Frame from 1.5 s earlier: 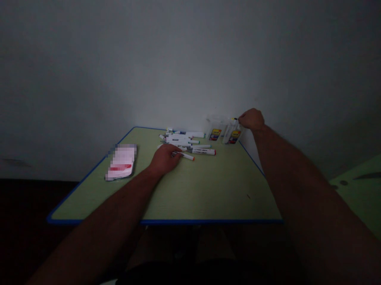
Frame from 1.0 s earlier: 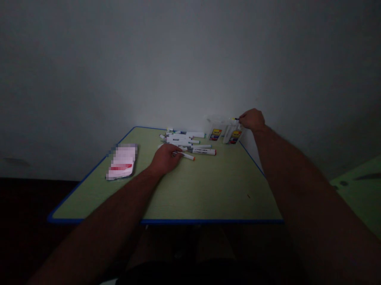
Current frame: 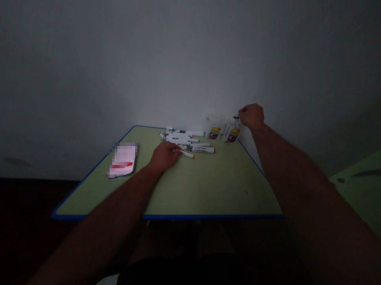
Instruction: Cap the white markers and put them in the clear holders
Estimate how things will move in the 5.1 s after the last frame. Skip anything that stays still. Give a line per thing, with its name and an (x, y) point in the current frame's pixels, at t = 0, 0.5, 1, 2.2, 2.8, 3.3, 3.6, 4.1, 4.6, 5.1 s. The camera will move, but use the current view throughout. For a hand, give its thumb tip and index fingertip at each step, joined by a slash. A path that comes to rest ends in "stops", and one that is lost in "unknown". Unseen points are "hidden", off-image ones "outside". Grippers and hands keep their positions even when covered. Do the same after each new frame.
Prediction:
white marker with orange end: (185, 153) (185, 153) (185, 153) (187, 154) (193, 157) (193, 156) stops
left hand: (178, 151)/(180, 149) (164, 144)/(168, 141) (159, 145)/(161, 140) (161, 146)/(163, 145) (162, 149)/(166, 146) (166, 156)/(172, 151) (168, 157)/(173, 153) (168, 157)/(172, 155) (168, 159)/(172, 155) (172, 152)/(171, 149)
right hand: (241, 113)/(239, 112) (216, 131)/(215, 130) (206, 146)/(204, 146) (195, 158)/(192, 157) (194, 160)/(189, 154) (196, 159)/(194, 153) (197, 160)/(193, 153) (197, 160)/(194, 153) (198, 159)/(195, 153) (199, 156)/(195, 150)

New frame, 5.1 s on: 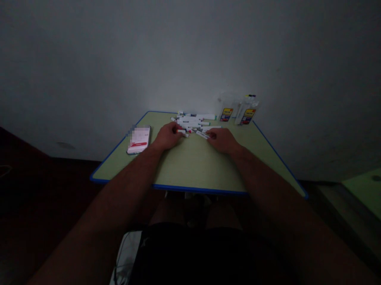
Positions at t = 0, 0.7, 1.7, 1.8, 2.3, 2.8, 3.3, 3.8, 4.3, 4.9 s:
white marker with orange end: (203, 135) (204, 133) (210, 134) (210, 134) (210, 134) (210, 135) (212, 136) stops

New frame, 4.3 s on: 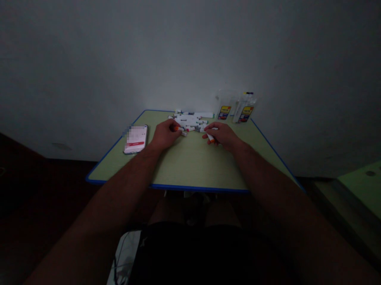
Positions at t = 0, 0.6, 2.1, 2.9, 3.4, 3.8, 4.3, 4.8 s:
white marker with orange end: (210, 137) (210, 136) (211, 137) (207, 133) (205, 134) (203, 135) stops
left hand: (180, 132)/(179, 129) (180, 132)/(180, 128) (180, 131)/(179, 126) (181, 133)/(179, 127) (182, 135)/(180, 128) (184, 136)/(182, 130) (184, 138)/(184, 131) (185, 138)/(186, 133)
right hand: (205, 131)/(205, 130) (205, 131)/(205, 130) (206, 132)/(205, 127) (207, 133)/(207, 137) stops

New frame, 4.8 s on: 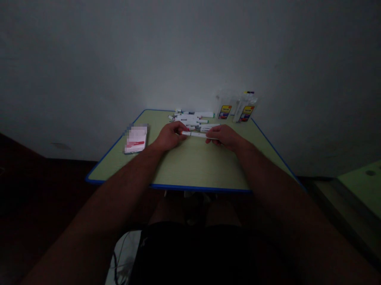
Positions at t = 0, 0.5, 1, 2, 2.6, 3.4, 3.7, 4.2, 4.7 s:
right hand: (206, 135)/(207, 140) (205, 135)/(206, 139) (208, 137)/(207, 132) (208, 137)/(207, 133) (201, 134)/(204, 128) stops

